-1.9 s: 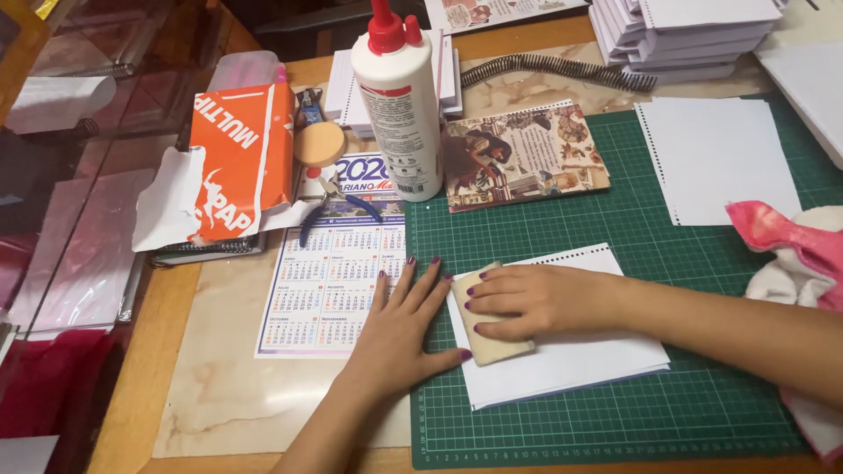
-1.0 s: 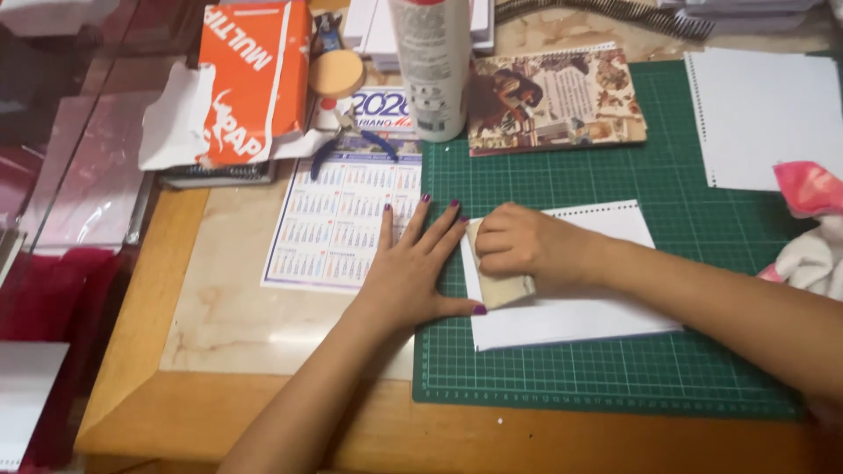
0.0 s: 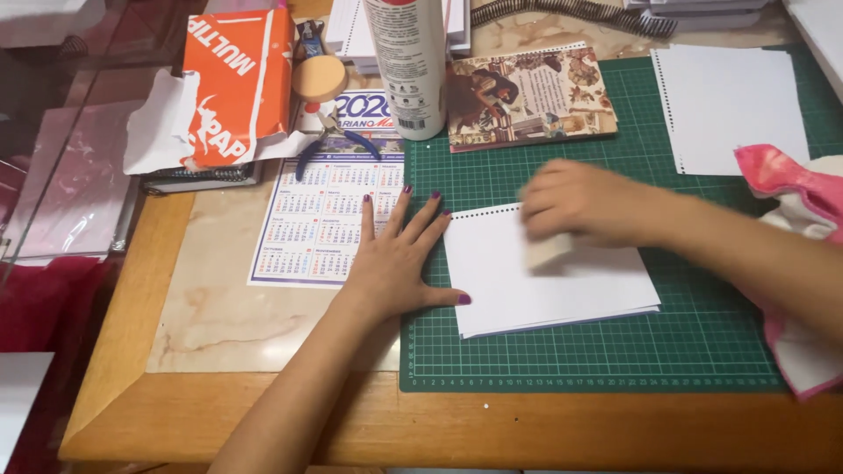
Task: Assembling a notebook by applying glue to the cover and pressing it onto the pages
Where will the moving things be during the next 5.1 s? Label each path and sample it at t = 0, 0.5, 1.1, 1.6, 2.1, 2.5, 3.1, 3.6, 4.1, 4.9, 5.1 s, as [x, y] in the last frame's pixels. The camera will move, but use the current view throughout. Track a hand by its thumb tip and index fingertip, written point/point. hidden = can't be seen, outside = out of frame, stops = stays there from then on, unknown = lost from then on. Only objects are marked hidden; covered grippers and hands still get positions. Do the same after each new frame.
beige smoothing block: [545, 237] [580, 248] [542, 284] [565, 231] [620, 226] [497, 245] [608, 159] [573, 205] [620, 275] [628, 284] [601, 270]
left hand: [471, 302]/[446, 218] [472, 301]/[444, 218] [468, 303]/[444, 219] [469, 302]/[445, 217] [472, 303]/[446, 217] [471, 303]/[445, 217] [466, 305]/[443, 214] [539, 302]/[528, 218] stops
right hand: [532, 233]/[538, 241] [561, 260]/[576, 259] [523, 301]/[540, 300] [557, 240]/[567, 252] [617, 235]/[607, 245] [503, 245]/[490, 260] [635, 171]/[609, 148] [587, 209]/[571, 198] [645, 267]/[620, 270] [642, 287]/[613, 283] [602, 275]/[576, 292]

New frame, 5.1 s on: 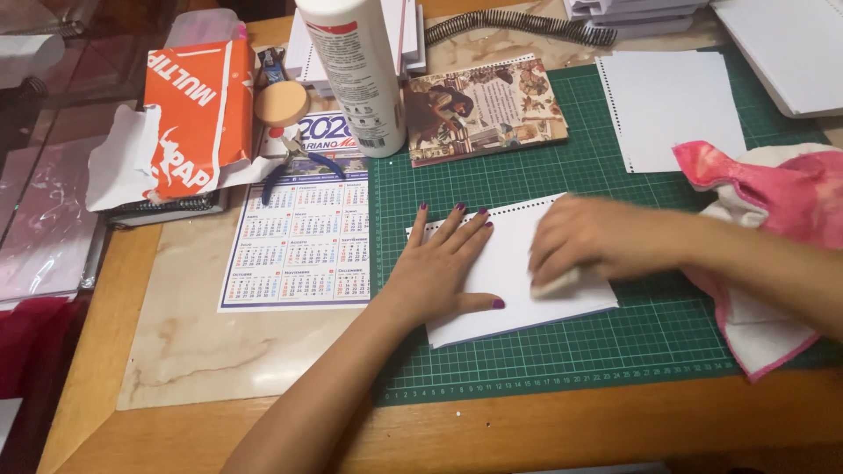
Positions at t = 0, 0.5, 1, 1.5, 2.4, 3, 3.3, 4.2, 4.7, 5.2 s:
beige smoothing block: [558, 270] [587, 245] [539, 258] [592, 250] [634, 251] [675, 216] [698, 221] outside [796, 218] outside
pink, green and white cloth: [768, 230] [768, 230] [768, 230] [768, 230] [768, 230] [768, 230] [768, 230] outside [832, 256] [795, 256]
left hand: [506, 304]/[489, 230] [507, 305]/[489, 230] [504, 305]/[488, 230] [503, 305]/[489, 226] [502, 305]/[489, 227] [496, 305]/[489, 223] [484, 301]/[483, 219] [777, 176]/[707, 219] [751, 196]/[734, 210] [778, 214]/[722, 191]
right hand: [560, 275]/[537, 293] [591, 279]/[584, 292] [544, 312]/[542, 316] [601, 286]/[589, 300] [652, 270]/[612, 297] [682, 210]/[662, 170] [706, 210]/[680, 167] outside [810, 209]/[804, 173] outside

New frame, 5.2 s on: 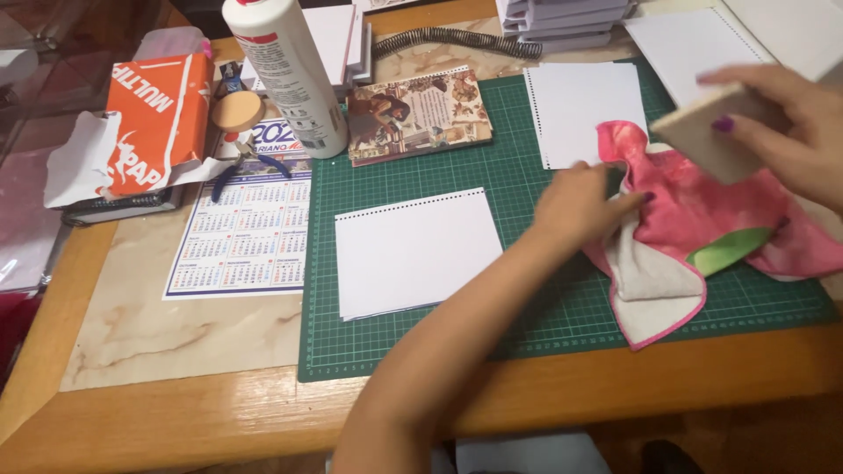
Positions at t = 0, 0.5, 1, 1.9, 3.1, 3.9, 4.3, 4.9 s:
beige smoothing block: [715, 132] [575, 126] [483, 154] [380, 257] [367, 269] [418, 245] [412, 232] [367, 234]
left hand: [651, 195]/[618, 180] [400, 235]/[396, 235] [453, 263]/[455, 246] [542, 286]/[514, 248] [534, 281]/[506, 248] [530, 280]/[497, 247] [535, 281]/[509, 256] [531, 280]/[502, 257]
right hand: [728, 122]/[704, 81] [586, 101]/[542, 98] [485, 162]/[472, 139] [374, 281]/[392, 278] [350, 282]/[376, 282] [419, 243]/[408, 250] [438, 258]/[404, 261] [391, 258]/[350, 262]

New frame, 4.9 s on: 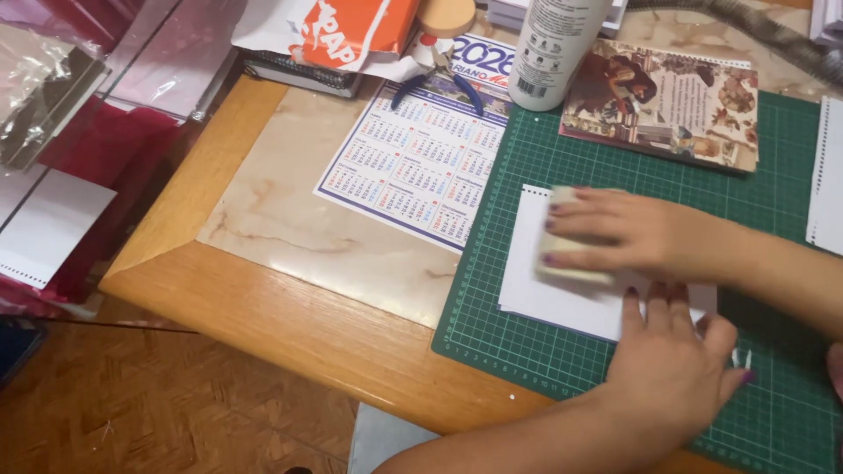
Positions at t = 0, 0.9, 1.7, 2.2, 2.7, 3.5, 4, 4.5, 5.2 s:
beige smoothing block: [581, 236] [588, 279] [530, 266] [624, 242] [551, 216] [542, 252] [513, 239] [709, 180] outside
left hand: [744, 375]/[705, 325] [748, 375]/[724, 336] [758, 382]/[725, 329] [753, 376]/[718, 343] [757, 380]/[719, 339] [757, 377]/[722, 325] [758, 375]/[723, 315] [707, 330]/[732, 310] [640, 230]/[576, 271]
right hand: [591, 273]/[549, 259] [607, 310]/[559, 308] [534, 297]/[503, 294] [631, 286]/[605, 252] [545, 257]/[533, 236] [535, 291]/[528, 282] [506, 274]/[493, 259] [717, 176]/[703, 124] outside

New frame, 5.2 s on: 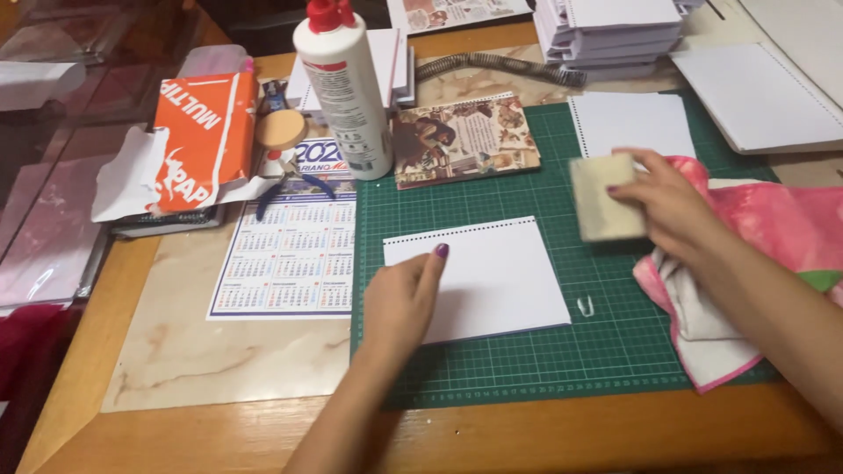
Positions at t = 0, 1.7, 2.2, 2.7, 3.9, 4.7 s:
beige smoothing block: [607, 198] [565, 164] stops
pink, green and white cloth: [744, 257] [746, 262] [740, 257] [733, 249] [739, 216] [717, 226]
left hand: [442, 248]/[417, 296] [462, 259]/[457, 268] [477, 261]/[476, 260] [682, 264]/[696, 221] [672, 192]/[690, 169] [526, 266]/[511, 217]
right hand: [610, 194]/[614, 154] [722, 325]/[761, 329] unknown

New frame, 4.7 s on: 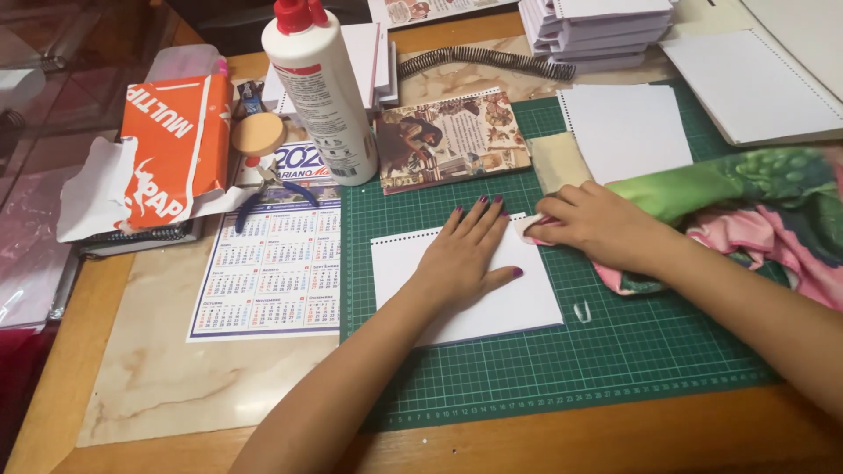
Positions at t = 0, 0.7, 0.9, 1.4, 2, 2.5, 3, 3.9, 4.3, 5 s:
pink, green and white cloth: [718, 224] [684, 232] [675, 230] [672, 234] [701, 242] [695, 304] [666, 304] [695, 291] [608, 311] [536, 312]
left hand: [523, 270]/[505, 218] [521, 268]/[507, 213] [519, 270]/[506, 215] [519, 273]/[507, 215] [521, 270]/[508, 213] [522, 267]/[507, 212] [521, 271]/[507, 213] [516, 265]/[512, 210] [418, 289]/[437, 244] [411, 297]/[432, 255]
right hand: [550, 234]/[538, 232] [570, 295]/[539, 299] [549, 321]/[526, 317] [580, 328]/[549, 320] [641, 293]/[620, 310] [572, 362]/[532, 333] [557, 349]/[519, 329] [625, 353]/[589, 339] [519, 386]/[472, 350] [438, 349]/[415, 354]

